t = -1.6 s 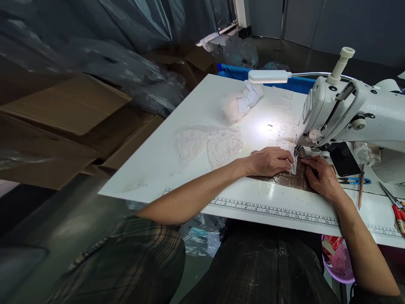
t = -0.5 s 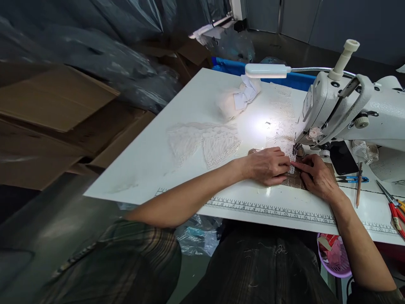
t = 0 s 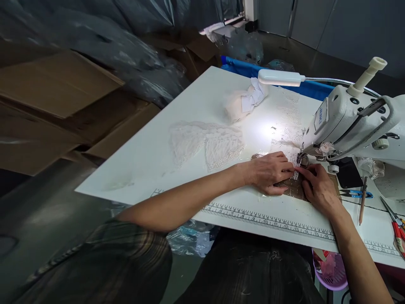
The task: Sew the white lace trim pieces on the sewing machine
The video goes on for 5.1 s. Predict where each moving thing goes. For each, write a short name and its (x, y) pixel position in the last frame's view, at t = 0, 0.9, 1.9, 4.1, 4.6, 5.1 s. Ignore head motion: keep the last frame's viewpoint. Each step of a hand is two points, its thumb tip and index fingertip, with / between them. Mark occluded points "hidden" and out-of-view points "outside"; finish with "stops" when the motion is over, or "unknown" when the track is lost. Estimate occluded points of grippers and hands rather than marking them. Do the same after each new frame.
white lace trim piece: (290, 164) (289, 151) (289, 140) stops
white lace trim piece: hidden hidden hidden (278, 192) (285, 217) (276, 220)
left hand: (286, 187)/(289, 178) (288, 183)/(294, 168) (292, 174)/(301, 153) (281, 171)/(270, 183) (298, 224)/(297, 202) (269, 198)/(269, 169)
right hand: (304, 178)/(294, 167) (304, 176)/(295, 165) (310, 171)/(305, 165) unknown

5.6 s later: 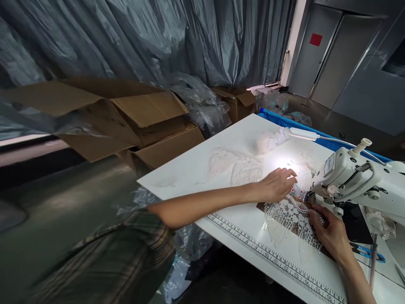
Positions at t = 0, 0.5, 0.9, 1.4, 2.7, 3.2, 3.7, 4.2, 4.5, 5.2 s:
white lace trim piece: (291, 216) (292, 217) (299, 216) (288, 209) (283, 209) (283, 212) (290, 209) stops
left hand: (290, 186)/(294, 185) (302, 175)/(307, 173) (294, 216)/(295, 210) (289, 204)/(291, 190) (280, 191)/(272, 195) (276, 195)/(270, 198) (284, 228)/(280, 232) (283, 226)/(279, 231) (284, 229)/(285, 228) (288, 225)/(286, 228)
right hand: (310, 211)/(309, 207) (316, 216)/(314, 211) (314, 213)/(314, 207) (307, 205)/(306, 202) (304, 215)/(300, 199) (301, 217)/(297, 206) (302, 213)/(298, 200) (300, 210)/(295, 197) (307, 215)/(298, 201) (308, 220)/(299, 205)

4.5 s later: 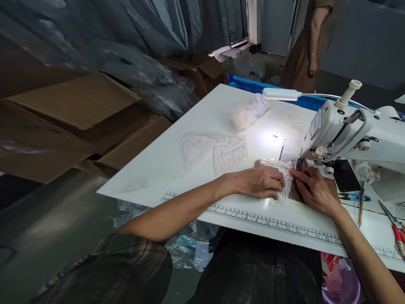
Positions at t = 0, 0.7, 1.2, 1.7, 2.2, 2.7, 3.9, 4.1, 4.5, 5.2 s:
white lace trim piece: (281, 178) (282, 177) (281, 175) (281, 176) (282, 183) (285, 182) (286, 183) (287, 184) (287, 183) (290, 177)
left hand: (279, 198)/(280, 196) (282, 193)/(281, 196) (281, 194)/(281, 196) (281, 196)/(282, 196) (289, 182)/(289, 172) (292, 175)/(295, 169) (293, 173)/(293, 173) (293, 178)/(291, 177) (290, 181)/(293, 174) (297, 173)/(295, 164)
right hand: (299, 180)/(289, 169) (301, 184)/(290, 173) (299, 189)/(286, 182) (299, 190)/(287, 181) (299, 190)/(286, 181) (301, 187)/(289, 178) (303, 185)/(290, 178) (302, 186)/(290, 179) (302, 185)/(291, 176) (301, 179)/(295, 169)

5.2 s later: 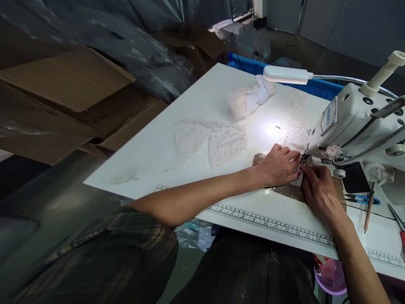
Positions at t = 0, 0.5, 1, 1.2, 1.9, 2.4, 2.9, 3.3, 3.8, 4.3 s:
white lace trim piece: (293, 174) (293, 168) (295, 163) (295, 163) (295, 164) (296, 163) (293, 155) (294, 152) (293, 148) (293, 143)
left hand: (300, 170)/(299, 160) (295, 157)/(297, 154) (296, 176)/(293, 178) (294, 176)/(294, 176) (297, 182)/(294, 180) (293, 186)/(291, 184) (292, 183)/(295, 176) (293, 183)/(296, 171) (294, 184)/(298, 164) (296, 182)/(300, 162)
right hand: (304, 177)/(298, 165) (312, 182)/(305, 169) (316, 174)/(308, 169) (317, 174)/(307, 169) (308, 181)/(298, 171) (306, 181)/(296, 171) (305, 177)/(298, 166) (306, 180)/(297, 169) (311, 177)/(304, 168) (315, 173)/(309, 168)

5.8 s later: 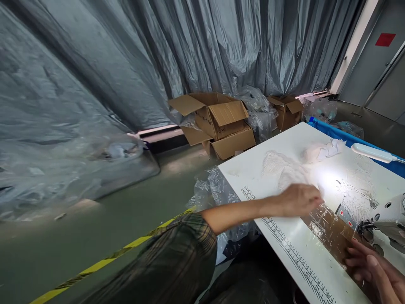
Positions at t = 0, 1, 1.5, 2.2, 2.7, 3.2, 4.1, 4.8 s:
white lace trim piece: hidden (357, 246) (357, 249) (332, 231) stops
left hand: (323, 204)/(315, 210) (338, 222)/(342, 209) (343, 257)/(346, 241) (330, 221)/(333, 204) stops
right hand: (363, 256)/(353, 243) (389, 260)/(393, 269) (374, 254)/(367, 246) (355, 246)/(347, 229) (364, 249)/(351, 232) (369, 251)/(354, 234) (357, 257)/(341, 241) (357, 256)/(340, 240)

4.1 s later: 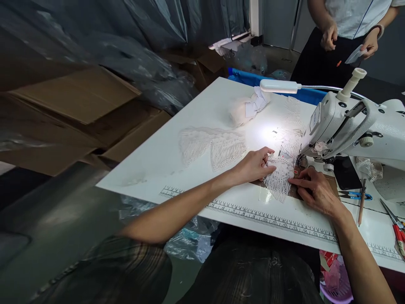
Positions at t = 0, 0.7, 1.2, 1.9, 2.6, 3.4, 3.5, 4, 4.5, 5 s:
white lace trim piece: (279, 176) (279, 176) (279, 176) (282, 182) (285, 179) (286, 180) (286, 180) (285, 178) (286, 180) (289, 177)
left hand: (275, 168)/(274, 154) (273, 169)/(275, 154) (275, 164)/(275, 152) (288, 177)/(290, 169) (289, 171)/(294, 163) (289, 173)/(296, 165) (290, 173)/(296, 165) (290, 173)/(294, 167) (290, 171)/(296, 169) (294, 167)/(296, 161)
right hand: (298, 186)/(286, 181) (298, 185)/(285, 181) (298, 185)/(286, 181) (298, 186)/(285, 181) (300, 182)/(288, 176) (300, 182)/(287, 177) (300, 182)/(288, 178) (301, 181)/(289, 178) (300, 181)/(289, 176) (300, 178)/(293, 169)

